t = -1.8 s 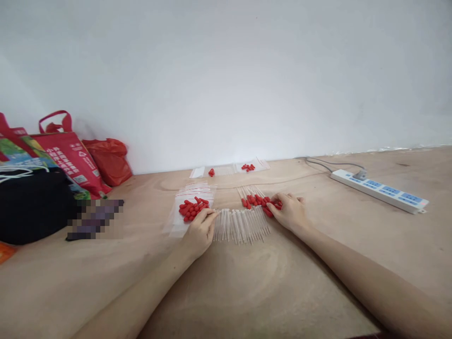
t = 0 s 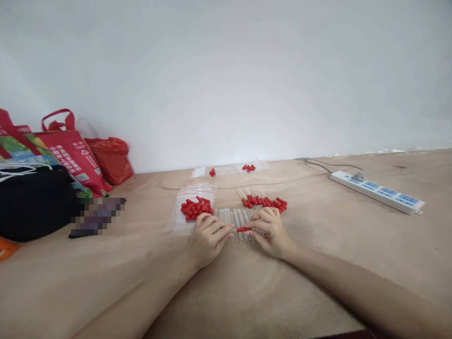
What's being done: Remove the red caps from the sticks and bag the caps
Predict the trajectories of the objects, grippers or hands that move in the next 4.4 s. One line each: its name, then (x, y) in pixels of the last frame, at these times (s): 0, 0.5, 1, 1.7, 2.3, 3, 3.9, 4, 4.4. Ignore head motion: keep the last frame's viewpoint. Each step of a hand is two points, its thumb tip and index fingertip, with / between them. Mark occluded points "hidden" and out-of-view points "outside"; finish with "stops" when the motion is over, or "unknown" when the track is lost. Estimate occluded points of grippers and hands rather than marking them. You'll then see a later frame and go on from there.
clear glass stick: (232, 231) (235, 238) (218, 224) (217, 214) hidden hidden hidden hidden hidden
red cap: (243, 229) (242, 238) (260, 221) (279, 194) hidden hidden hidden hidden hidden
clear glass stick: hidden hidden hidden hidden hidden hidden (234, 234) (234, 235) (219, 225)
red cap: hidden hidden hidden hidden hidden (256, 197) (243, 234) (243, 234) (261, 216)
left hand: (231, 233)/(235, 229) (232, 236)/(232, 239) (215, 225)/(217, 228) (215, 220)/(220, 215) (214, 218)/(217, 218) (212, 217)/(214, 217) (231, 232)/(232, 235) (232, 233)/(232, 236) (212, 227)/(214, 227)
right hand: (247, 232)/(242, 229) (246, 239)/(247, 240) (260, 223)/(258, 226) (280, 197)/(281, 197) (281, 195)/(281, 198) (251, 195)/(255, 200) (243, 237)/(241, 233) (243, 237)/(243, 236) (262, 219)/(257, 217)

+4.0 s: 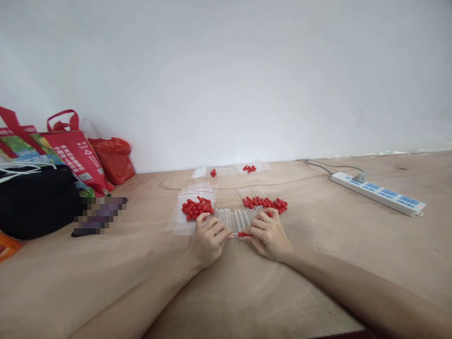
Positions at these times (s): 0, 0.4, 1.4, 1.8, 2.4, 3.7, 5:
clear glass stick: (234, 234) (219, 225) hidden hidden hidden hidden hidden
red cap: (243, 234) (261, 216) (278, 198) hidden hidden hidden hidden
clear glass stick: hidden hidden hidden hidden hidden (233, 230) (216, 215)
red cap: hidden hidden hidden hidden hidden (243, 230) (281, 194)
left hand: (232, 233)/(232, 236) (212, 227)/(215, 227) (240, 233)/(240, 225) (235, 237)/(235, 223) (219, 223)/(223, 219) (230, 230)/(231, 232) (214, 219)/(218, 216)
right hand: (243, 237)/(243, 236) (262, 219)/(257, 218) (278, 199)/(279, 201) (279, 197)/(280, 200) (269, 195)/(271, 197) (243, 232)/(240, 227) (282, 195)/(282, 196)

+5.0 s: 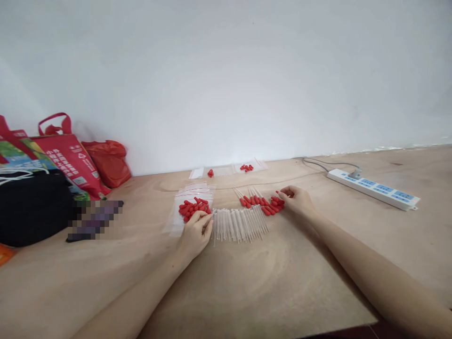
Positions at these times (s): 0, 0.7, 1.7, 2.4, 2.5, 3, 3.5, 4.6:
clear glass stick: hidden hidden hidden hidden (257, 189) (231, 232) (232, 241) hidden
red cap: hidden hidden hidden hidden (264, 193) (241, 232) (240, 239) (276, 194)
left hand: (210, 220)/(215, 216) (214, 260)/(219, 220) (210, 246)/(215, 222) (220, 236)/(218, 219) (219, 235)/(218, 218) (224, 231)/(226, 221) (229, 238)/(230, 242) (235, 219)/(237, 222)

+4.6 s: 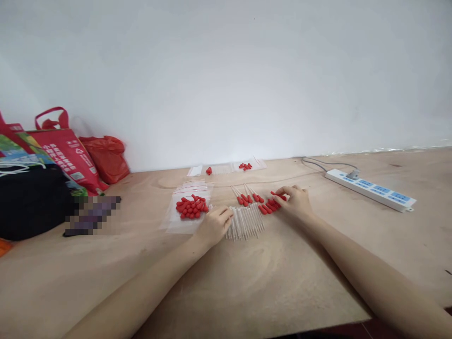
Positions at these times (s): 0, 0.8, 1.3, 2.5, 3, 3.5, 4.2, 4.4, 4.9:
clear glass stick: hidden hidden (245, 189) (229, 234) (229, 235) (215, 213) hidden hidden hidden
red cap: hidden hidden (252, 194) (236, 233) (237, 235) (259, 198) hidden hidden hidden
left hand: (231, 217)/(233, 220) (219, 228)/(220, 222) (216, 223)/(218, 218) (225, 232)/(227, 236) (225, 234)/(227, 238) (212, 222)/(218, 215) (238, 220)/(242, 222) (247, 230)/(246, 224) (225, 222)/(224, 214)
right hand: (275, 196)/(276, 198) (259, 196)/(262, 199) (254, 193)/(258, 199) (240, 235)/(239, 236) (243, 236)/(241, 238) (264, 204)/(257, 197) (268, 202)/(270, 203) (267, 204)/(270, 205) (265, 198)/(266, 201)

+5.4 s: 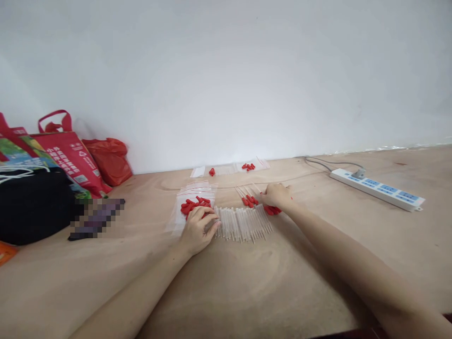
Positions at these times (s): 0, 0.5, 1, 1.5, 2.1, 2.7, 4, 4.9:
clear glass stick: (255, 189) (234, 220) (236, 225) (217, 214) (215, 215) hidden hidden hidden
red cap: (262, 193) (249, 219) (244, 224) (271, 193) (271, 196) hidden hidden hidden
left hand: (218, 221)/(220, 220) (230, 228)/(231, 213) (233, 226)/(234, 228) (216, 217)/(220, 214) (212, 215)/(218, 215) (217, 217)/(219, 212) (229, 224)/(231, 220) (226, 225)/(227, 228)
right hand: (263, 194)/(267, 199) (251, 221)/(246, 212) (250, 222)/(246, 224) (277, 196)/(271, 195) (272, 198)/(273, 198) (266, 197)/(268, 199) (247, 220)/(250, 222) (253, 222)/(250, 228)

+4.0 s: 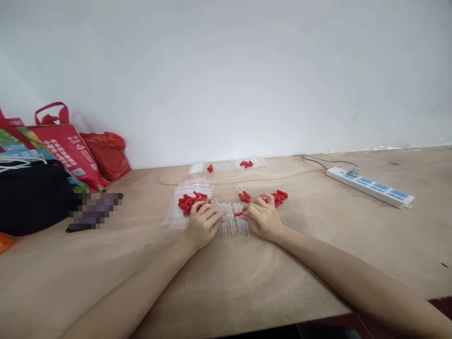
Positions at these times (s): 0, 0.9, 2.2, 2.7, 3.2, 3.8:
clear glass stick: hidden hidden hidden hidden (240, 190) (244, 207)
left hand: (224, 218)/(226, 214) (221, 219)/(223, 222) (241, 230)/(240, 218) (245, 238)/(240, 210) (270, 232)/(255, 204) (225, 214)/(224, 198)
right hand: (242, 214)/(245, 217) (248, 216)/(245, 222) (267, 192)/(268, 196) (257, 191)/(259, 195) (245, 191)/(250, 196) (256, 207)/(253, 202)

